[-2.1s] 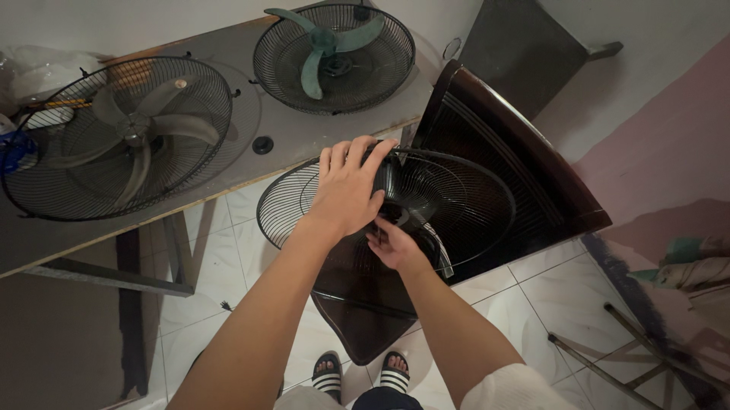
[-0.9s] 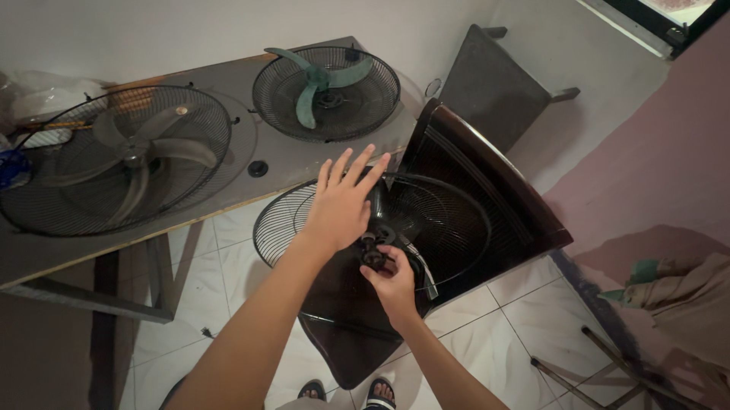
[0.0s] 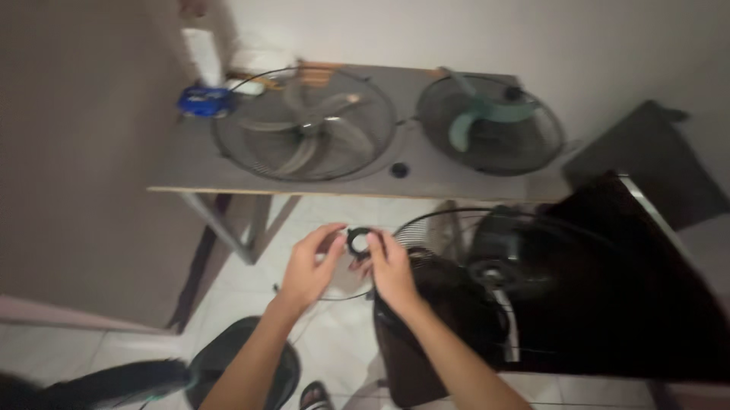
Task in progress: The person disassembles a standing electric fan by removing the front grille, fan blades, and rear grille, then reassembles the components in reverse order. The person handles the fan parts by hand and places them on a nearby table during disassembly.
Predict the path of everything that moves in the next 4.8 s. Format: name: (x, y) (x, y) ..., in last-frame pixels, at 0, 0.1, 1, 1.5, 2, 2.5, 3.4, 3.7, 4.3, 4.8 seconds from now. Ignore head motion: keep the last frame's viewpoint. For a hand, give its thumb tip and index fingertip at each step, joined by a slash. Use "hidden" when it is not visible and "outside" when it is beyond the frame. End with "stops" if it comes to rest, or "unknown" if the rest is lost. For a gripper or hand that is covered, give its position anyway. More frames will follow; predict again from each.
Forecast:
black plastic lock nut: (360, 243) (350, 226) (385, 152) (390, 159) (391, 163) (392, 162) stops
left hand: (342, 240)/(344, 225) (337, 228)/(336, 211) (341, 144)/(341, 140) (364, 132)/(365, 129) (358, 138)/(360, 137) (351, 131)/(353, 123) (447, 223)/(455, 212) (476, 241)/(486, 231) (454, 252)/(462, 239) (456, 259)/(466, 250)
right hand: (371, 235)/(360, 236) (361, 220)/(352, 219) (378, 161)/(399, 145) (386, 168)/(399, 156) (386, 172)/(401, 163) (375, 129)/(395, 117) (524, 262)/(541, 247) (590, 302)/(603, 285) (581, 298)/(617, 274) (583, 288)/(604, 281)

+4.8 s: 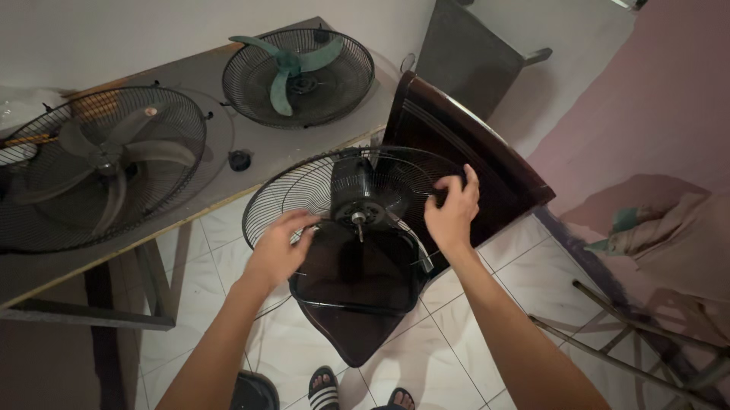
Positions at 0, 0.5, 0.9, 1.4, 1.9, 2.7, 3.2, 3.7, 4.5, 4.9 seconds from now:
black wire rear fan grille: (359, 212) (352, 216) (353, 233) (328, 281) (272, 272) (146, 218) (81, 161) (64, 86) (58, 77) (38, 61)
translucent gray five-blade fan propeller: (107, 158) (107, 158) (107, 158) (107, 158) (107, 158) (107, 158) (107, 158) (107, 158) (62, 137) outside
left hand: (311, 232)/(318, 217) (257, 216)/(240, 199) (232, 213)/(230, 207) (179, 258)/(167, 253) (128, 379)/(133, 363) outside outside outside/(2, 160) (41, 181)/(28, 185) outside
right hand: (432, 197)/(443, 183) (453, 191)/(465, 177) (467, 194)/(470, 192) (442, 210)/(442, 217) (397, 206)/(395, 215) (200, 198)/(193, 163) (181, 117)/(209, 92) (189, 99)/(196, 83) (192, 101)/(194, 86) (182, 88)/(184, 73)

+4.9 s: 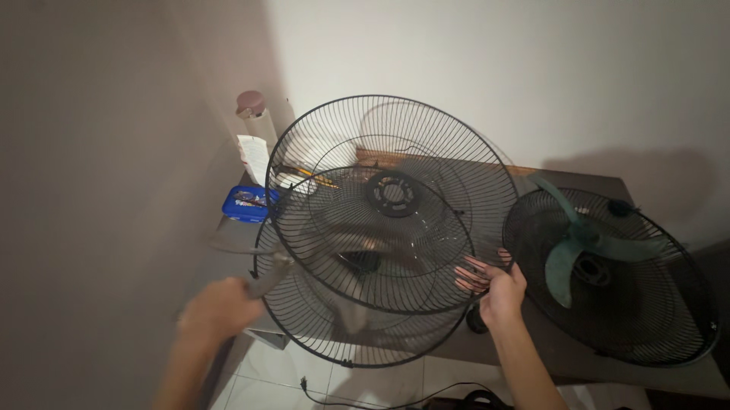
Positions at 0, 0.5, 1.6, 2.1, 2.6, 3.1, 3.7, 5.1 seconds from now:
black wire rear fan grille: (391, 197) (389, 209) (358, 241) (364, 252) (364, 252) (364, 252) hidden hidden
translucent gray five-blade fan propeller: (285, 264) (182, 297) (365, 229) (359, 245) (359, 245) (359, 245) hidden hidden
left hand: (249, 307)/(245, 294) (81, 366)/(72, 352) (358, 278)/(325, 270) (359, 291)/(331, 279) (237, 290)/(232, 279) outside unknown
right hand: (487, 268)/(496, 251) (477, 277)/(482, 260) (442, 283)/(445, 270) (442, 275)/(468, 252) (327, 250)/(325, 226) outside unknown

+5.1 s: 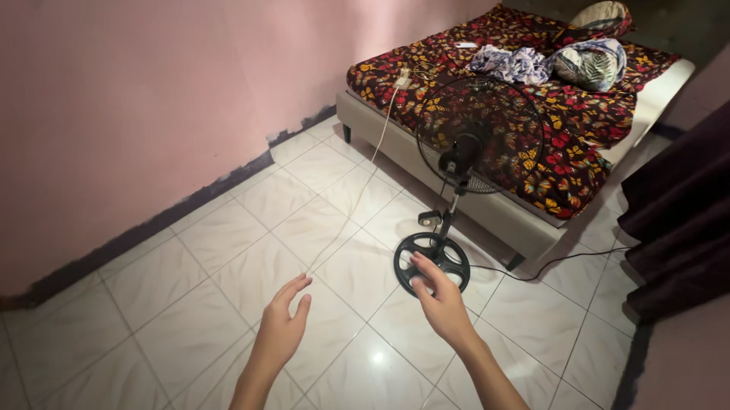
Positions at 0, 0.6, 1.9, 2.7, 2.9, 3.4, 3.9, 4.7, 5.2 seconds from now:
fan control box with white dial: hidden hidden hidden hidden hidden hidden hidden (383, 229) (365, 185)
left hand: (308, 296)/(309, 279) (310, 190)/(316, 182) (369, 148)/(381, 143) (394, 160)/(405, 156) (394, 160)/(405, 155) (395, 165)/(406, 157) (401, 172)/(412, 169) (395, 189)/(404, 189) (359, 181)/(368, 174)
right hand: (413, 280)/(412, 258) (392, 200)/(394, 185) (404, 182)/(423, 172) (439, 201)/(457, 193) (439, 207)/(458, 199) (435, 212)/(455, 206) (434, 222)/(448, 218) (382, 217)/(404, 227) (351, 184)/(375, 188)

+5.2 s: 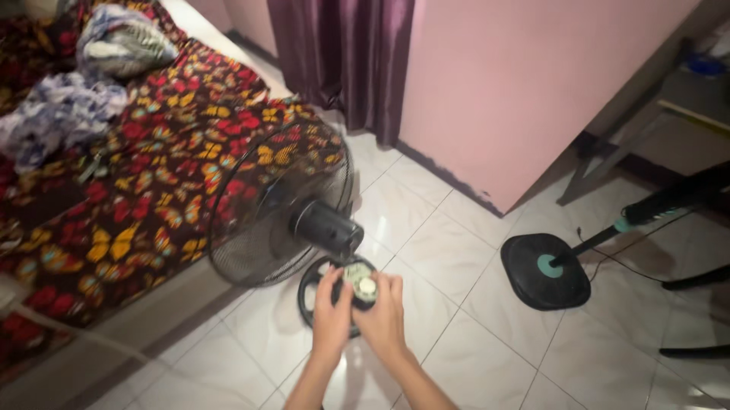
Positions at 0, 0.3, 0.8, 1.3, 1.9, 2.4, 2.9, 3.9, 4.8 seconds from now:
fan control box with white dial: (360, 285) (357, 281) (347, 269) (351, 268) (353, 273) (358, 299) (365, 320) (353, 307) hidden
left hand: (351, 290)/(341, 273) (348, 284)/(354, 283) (341, 274)/(340, 265) (345, 275)/(343, 264) (350, 276)/(348, 268) (367, 321)/(358, 305) (340, 306)/(336, 295) (312, 309)/(316, 299) (338, 249)/(337, 233)
right hand: (351, 302)/(373, 275) (351, 303)/(370, 277) (351, 281)/(363, 278) (355, 282)/(364, 278) (360, 281)/(370, 286) (347, 307)/(357, 283) (360, 310)/(368, 311) (347, 309)/(350, 293) (400, 249)/(396, 228)

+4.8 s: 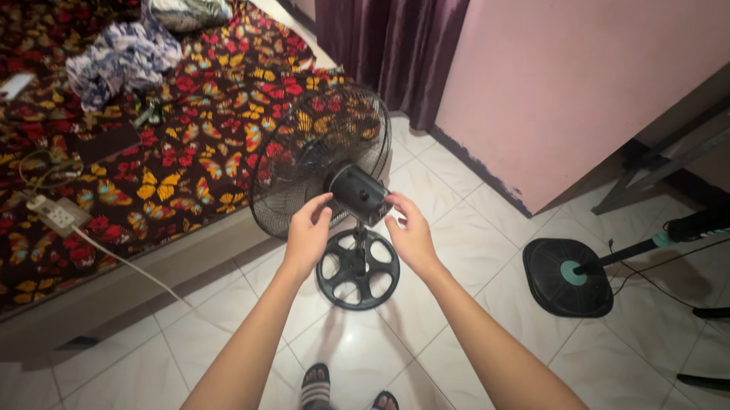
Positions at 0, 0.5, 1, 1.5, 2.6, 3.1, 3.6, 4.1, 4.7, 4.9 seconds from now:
black standing fan with wheel-shaped base: (355, 191) (355, 191) (355, 191) (351, 184) (383, 214) (401, 204) (395, 198) (381, 187) (435, 202) (435, 202)
left hand: (328, 208)/(331, 195) (327, 209)/(329, 196) (318, 203)/(318, 190) (312, 194)/(313, 181) (335, 210)/(339, 198) (347, 229)/(352, 219) (349, 238)/(354, 229) (356, 238)/(361, 230) (413, 303)/(404, 287) (412, 309)/(401, 292)
right hand: (387, 216)/(386, 196) (372, 186)/(367, 173) (363, 170)/(357, 170) (348, 163)/(350, 164) (394, 173)/(393, 183) (406, 146)/(403, 166) (386, 154)/(392, 175) (393, 143)/(386, 137) (477, 319)/(482, 288) (484, 314)/(489, 284)

